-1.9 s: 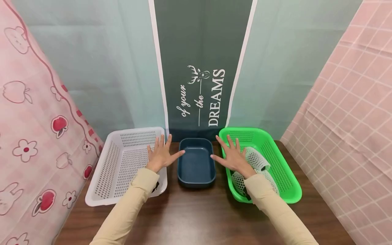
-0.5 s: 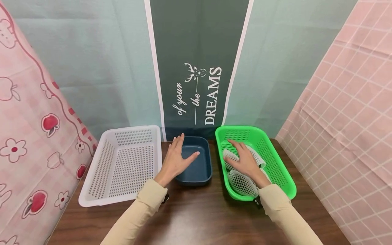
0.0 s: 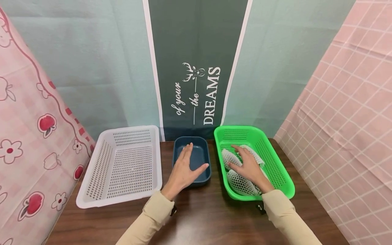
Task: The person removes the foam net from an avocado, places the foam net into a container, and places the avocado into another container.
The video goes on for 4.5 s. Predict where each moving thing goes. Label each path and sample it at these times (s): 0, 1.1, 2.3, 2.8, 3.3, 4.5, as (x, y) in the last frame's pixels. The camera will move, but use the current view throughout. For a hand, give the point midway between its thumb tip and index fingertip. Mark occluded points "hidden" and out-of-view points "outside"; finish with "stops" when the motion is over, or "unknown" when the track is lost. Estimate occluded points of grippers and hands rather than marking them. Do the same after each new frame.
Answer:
left hand: (203, 154) (219, 173) (230, 181) (232, 184) (236, 184) (239, 185)
right hand: (235, 155) (243, 163) (258, 170) (262, 173) (263, 175) (261, 182)

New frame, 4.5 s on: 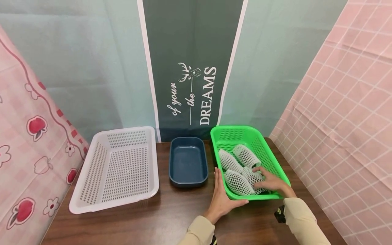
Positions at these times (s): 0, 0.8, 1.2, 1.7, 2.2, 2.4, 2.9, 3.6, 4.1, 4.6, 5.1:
white foam net: (253, 178) (253, 179) (253, 179) (254, 177) (256, 175) (256, 174) (257, 173) (258, 171) (255, 169) (249, 170) (242, 172)
dark green avocado: (254, 180) (255, 180) (255, 180) (256, 177) (257, 175) (258, 174) (259, 173) (259, 170) (257, 169) (251, 169) (244, 172)
right hand: (259, 181) (260, 183) (259, 183) (259, 180) (261, 174) (262, 173) (264, 172) (263, 169) (260, 168) (253, 169) (247, 172)

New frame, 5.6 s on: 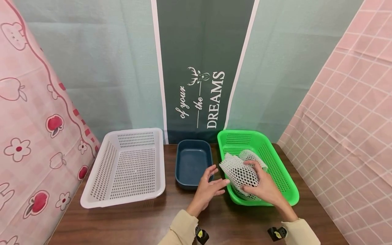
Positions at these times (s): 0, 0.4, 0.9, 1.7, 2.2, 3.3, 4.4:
white foam net: (240, 174) (235, 178) (229, 181) (225, 177) (221, 175) (208, 180) (205, 188)
dark green avocado: (244, 176) (238, 179) (232, 182) (228, 178) (224, 175) (211, 181) (207, 188)
left hand: (226, 173) (225, 173) (227, 175) (221, 172) (217, 169) (205, 176) (201, 185)
right hand: (248, 177) (243, 181) (238, 184) (237, 179) (234, 179) (224, 182) (221, 190)

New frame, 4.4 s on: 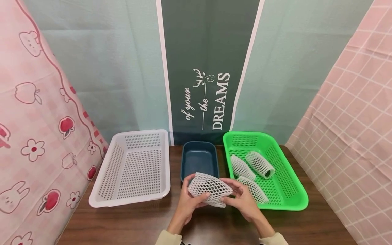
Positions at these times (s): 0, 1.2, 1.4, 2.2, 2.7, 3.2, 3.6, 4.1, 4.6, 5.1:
white foam net: (209, 189) (204, 202) (203, 204) (201, 208) (200, 211) (200, 212) (199, 214) stops
dark green avocado: (211, 189) (205, 202) (204, 204) (201, 208) (200, 211) (199, 212) (198, 214) (198, 215) (196, 216) (194, 215)
left hand: (206, 186) (202, 202) (200, 204) (198, 207) (197, 210) (196, 211) (190, 205) (189, 216) (192, 220) (190, 221)
right hand: (225, 192) (219, 202) (217, 205) (214, 208) (212, 211) (214, 208) (211, 211) stops

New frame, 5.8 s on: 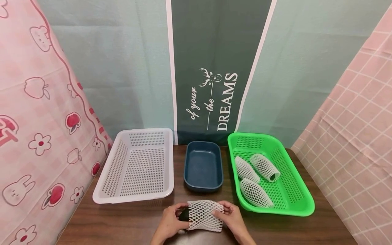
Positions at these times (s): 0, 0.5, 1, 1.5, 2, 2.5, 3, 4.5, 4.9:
white foam net: (205, 215) (205, 215) (210, 211) (210, 196) (210, 184) (210, 174) (206, 170) (196, 174) (197, 173)
dark green avocado: (189, 215) (187, 214) (179, 215) (173, 210) (165, 195) (157, 179) (157, 170) (157, 180) (156, 183)
left hand: (192, 219) (192, 218) (183, 219) (176, 216) (171, 193) (163, 177) (164, 170) (160, 186) (161, 187)
right hand: (218, 212) (216, 215) (221, 210) (223, 195) (224, 183) (222, 173) (217, 169) (204, 169) (204, 172)

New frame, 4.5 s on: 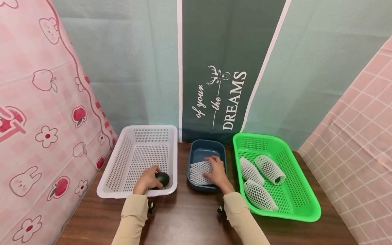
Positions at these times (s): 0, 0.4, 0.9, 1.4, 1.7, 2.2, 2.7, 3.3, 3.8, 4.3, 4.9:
left hand: (164, 184) (164, 184) (163, 180) (163, 163) (166, 159) (177, 159) (191, 164) (208, 172) (225, 183) (240, 193) (252, 198)
right hand: (208, 168) (207, 172) (208, 168) (214, 162) (222, 158) (241, 150) (255, 151) (268, 150) (281, 149) (284, 151) (281, 156)

